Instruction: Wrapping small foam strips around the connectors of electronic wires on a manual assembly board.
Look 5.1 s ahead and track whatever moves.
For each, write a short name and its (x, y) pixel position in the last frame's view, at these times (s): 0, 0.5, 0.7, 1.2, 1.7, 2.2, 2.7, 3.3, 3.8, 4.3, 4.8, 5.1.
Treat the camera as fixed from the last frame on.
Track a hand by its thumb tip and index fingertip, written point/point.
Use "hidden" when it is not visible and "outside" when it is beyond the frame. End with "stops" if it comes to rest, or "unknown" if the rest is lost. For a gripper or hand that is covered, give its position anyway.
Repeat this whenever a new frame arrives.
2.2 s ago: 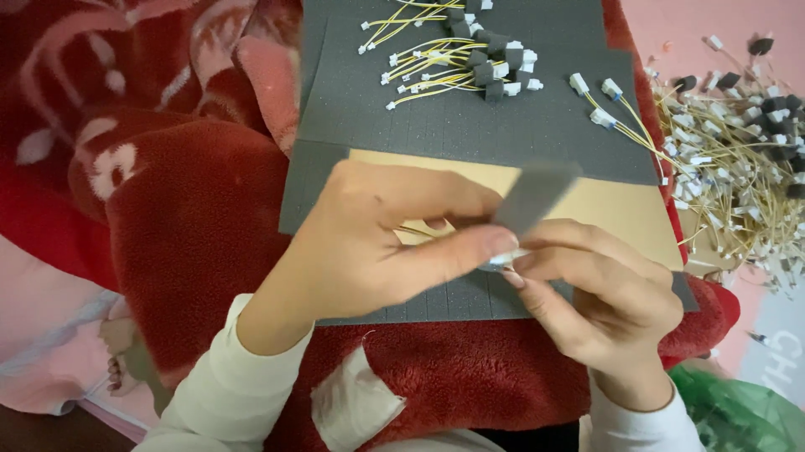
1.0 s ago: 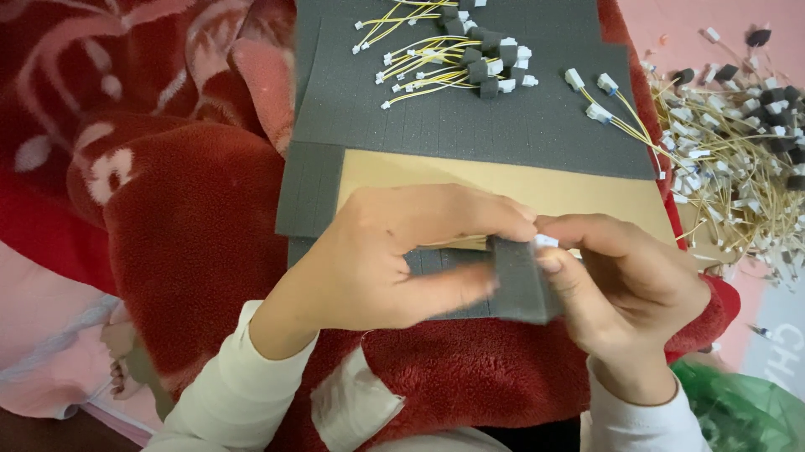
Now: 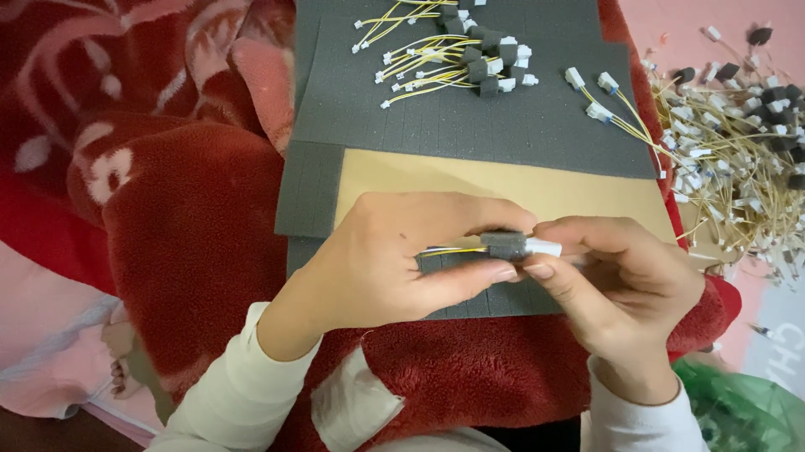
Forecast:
yellow wire with white connectors: (528, 247) (523, 254) (522, 254) (519, 258) (520, 258) (522, 257) (528, 264) (526, 259) (523, 266) (501, 260) (490, 60) (446, 71)
gray foam strip: (503, 245) (499, 244) (500, 250) (494, 257) (496, 258) (504, 256) (513, 266) (508, 261) (498, 270) (492, 257) (476, 61) (478, 65)
left hand: (511, 268)/(528, 233) (507, 265)/(523, 251) (506, 278)/(523, 248) (495, 280)/(515, 253) (504, 281)/(528, 239) (512, 275)/(529, 234) (505, 263)/(524, 245) (518, 291)/(523, 247) (505, 291)/(496, 270) (500, 266)/(488, 264) (452, 109)/(478, 58) (368, 171)/(378, 142)
right hand: (536, 259)/(550, 240) (523, 270)/(542, 245) (525, 266)/(541, 244) (521, 269)/(531, 248) (523, 277)/(547, 236) (529, 262)/(536, 248) (533, 276)/(540, 261) (537, 255)/(551, 242) (525, 279)/(532, 250) (509, 260)/(504, 260) (641, 93)/(645, 75) (621, 108)/(611, 91)

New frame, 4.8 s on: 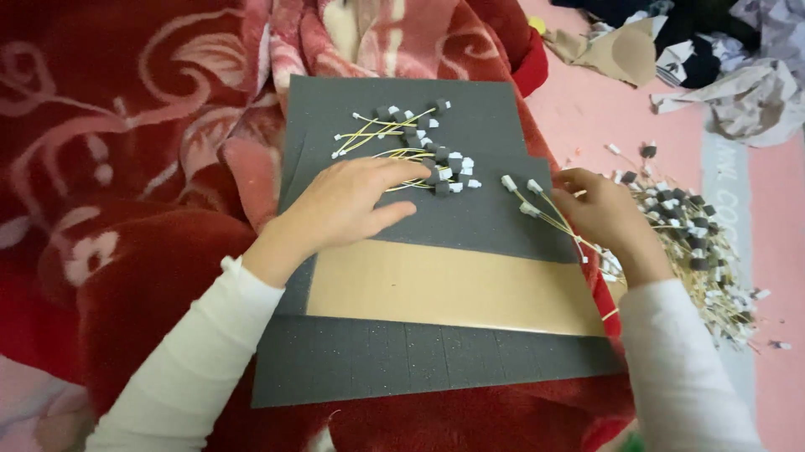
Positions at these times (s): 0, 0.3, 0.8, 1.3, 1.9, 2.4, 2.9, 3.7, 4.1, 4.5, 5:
yellow wire with white connectors: (438, 172) (406, 178) stops
yellow wire with white connectors: (552, 207) (544, 202) (585, 126) (412, 240) (406, 217) (438, 214) (431, 227) (365, 240) (363, 246) (368, 246) (367, 253)
gray foam strip: (302, 284) (302, 284) (302, 284) (297, 275) (199, 220) (382, 302) (409, 286) (398, 273) (404, 274) stops
left hand: (409, 208)/(428, 172) (341, 255)/(350, 231) (319, 318)/(311, 274) (296, 309)/(309, 266) (168, 274)/(196, 261) (397, 295)/(410, 257) (413, 306)/(372, 325) (410, 284)/(410, 312) (416, 287)/(411, 321) (413, 288)/(392, 323) (416, 296)/(415, 316)
right hand: (553, 197)/(555, 183) (545, 205)/(537, 192) (602, 138)/(590, 112) (417, 224)/(410, 188) (424, 211)/(421, 205) (456, 233)/(458, 202) (475, 241)/(439, 221) (435, 290)/(436, 280) (435, 295)/(436, 285) (436, 303)/(445, 294) (440, 308)/(447, 295)

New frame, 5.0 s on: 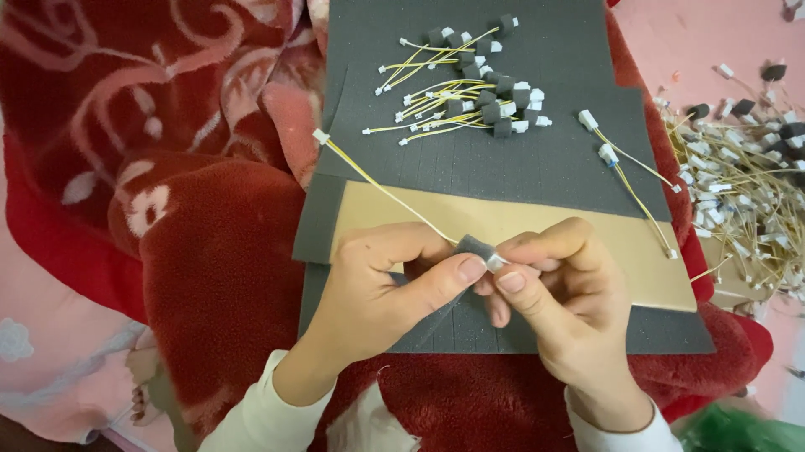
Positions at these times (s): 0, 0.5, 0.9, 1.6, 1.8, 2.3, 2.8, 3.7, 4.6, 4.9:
yellow wire with white connectors: (415, 213) (419, 214) (419, 213) (434, 213) (417, 230) (445, 284) (443, 281) (444, 274) (491, 288) (494, 289)
gray foam strip: (472, 251) (476, 251) (461, 270) (488, 250) (498, 214) (475, 216) (474, 244) (473, 295) (471, 279) (472, 276)
left hand: (475, 266)/(473, 288) (476, 264)/(464, 287) (468, 263)/(456, 287) (479, 267)/(467, 184) (420, 254)/(437, 259) (459, 249)/(452, 192) (464, 277)/(460, 256) (481, 328)/(496, 267) (479, 305)/(495, 268) (475, 303)/(488, 274)
right hand: (504, 280)/(513, 264) (512, 275)/(511, 260) (473, 296)/(472, 289) (509, 282)/(523, 270) (492, 295)/(494, 282) (471, 313)/(471, 304) (483, 317)/(488, 300) (502, 295)/(513, 284) (501, 304)/(507, 282) (501, 315)/(510, 284)

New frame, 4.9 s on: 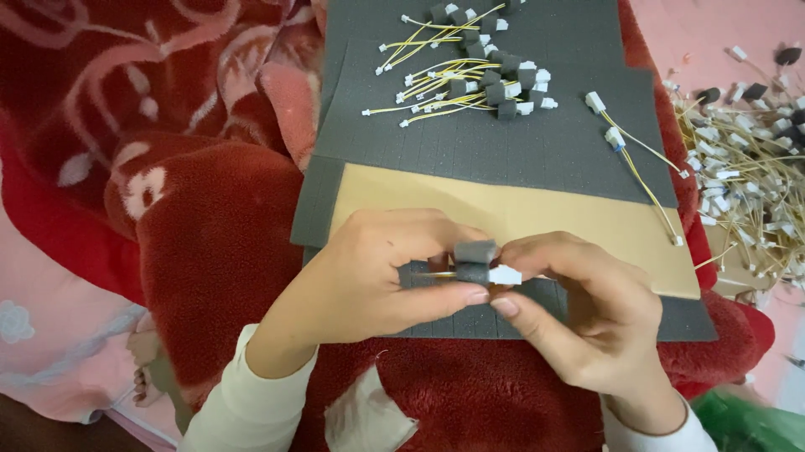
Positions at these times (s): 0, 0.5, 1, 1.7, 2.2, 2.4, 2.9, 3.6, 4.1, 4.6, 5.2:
yellow wire with white connectors: (496, 275) (493, 274) (485, 277) (491, 275) (489, 275) (492, 275) (491, 297) (445, 105) (427, 118) stops
gray foam strip: (473, 261) (472, 267) (465, 266) (469, 273) (470, 279) (474, 279) (479, 293) (468, 114) (463, 121) stops
yellow wire with white connectors: (640, 180) (640, 180) (640, 180) (640, 180) (640, 180) (640, 180) (640, 180) (621, 157) (631, 152) (435, 204) (411, 182)
gray foam strip: (327, 202) (327, 202) (327, 202) (327, 202) (327, 202) (327, 202) (327, 202) (327, 202) (327, 202) (338, 228) (225, 211)
left hand: (476, 289)/(490, 259) (481, 299)/(495, 257) (476, 302)/(479, 284) (481, 306)/(494, 258) (478, 302)/(491, 261) (480, 299)/(477, 273) (483, 290)/(472, 295) (439, 142)/(460, 101) (342, 254)/(327, 209) (338, 260)/(337, 217) (213, 251)/(232, 216)
right hand: (503, 302)/(512, 270) (506, 292)/(513, 268) (496, 289)/(498, 279) (491, 290)/(498, 268) (487, 292)/(495, 277) (495, 290)/(496, 278) (499, 302)/(488, 299) (601, 159)/(607, 149) (634, 113)/(611, 65) (444, 161)/(437, 133) (449, 161)/(455, 142)

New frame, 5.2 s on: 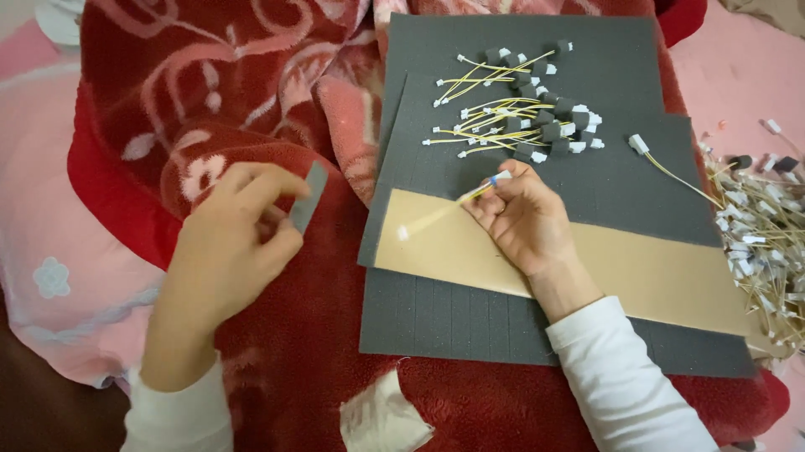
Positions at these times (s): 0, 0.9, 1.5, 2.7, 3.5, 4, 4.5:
yellow wire with white connectors: (462, 201) (505, 177) (476, 209) (484, 212) (494, 211) (495, 209) (491, 222)
gray foam strip: (307, 201) (504, 258) (519, 245) (525, 247) (524, 254) (524, 260) (523, 265)
left hand: (282, 235)/(303, 207) (496, 274)/(445, 283) (521, 257)/(513, 283) (526, 257)/(504, 288) (522, 263)/(503, 286) (520, 273)/(503, 286) (531, 274)/(512, 286)
right hand: (498, 187)/(505, 170) (555, 223)/(557, 214) (547, 261)/(551, 247) (543, 270)/(551, 261) (537, 290)/(557, 282) (531, 295)/(562, 283) (541, 299)/(558, 291)

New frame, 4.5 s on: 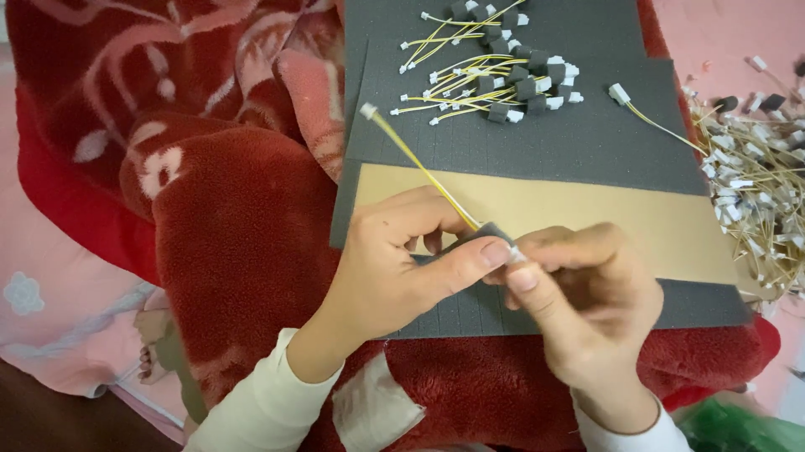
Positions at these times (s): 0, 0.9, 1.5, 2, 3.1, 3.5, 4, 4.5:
yellow wire with white connectors: (447, 195) (449, 205) (471, 259) (498, 259) (497, 247) (496, 256) (496, 258) (495, 263)
gray foam strip: (488, 239) (532, 178) (512, 203) (523, 249) (517, 267) (506, 243) (505, 254) (501, 258)
left hand: (502, 247)/(484, 261) (466, 275)/(462, 255) (486, 235)/(467, 245) (501, 263)/(503, 247) (504, 288)/(524, 235) (498, 263)/(509, 241) (502, 276)/(517, 239) (496, 275)/(512, 247)
right hand: (517, 272)/(534, 261) (516, 268)/(522, 258) (506, 286)/(497, 280) (524, 278)/(539, 258) (548, 255)/(553, 245) (513, 276)/(528, 255) (524, 277)/(540, 255) (515, 280)/(527, 268)

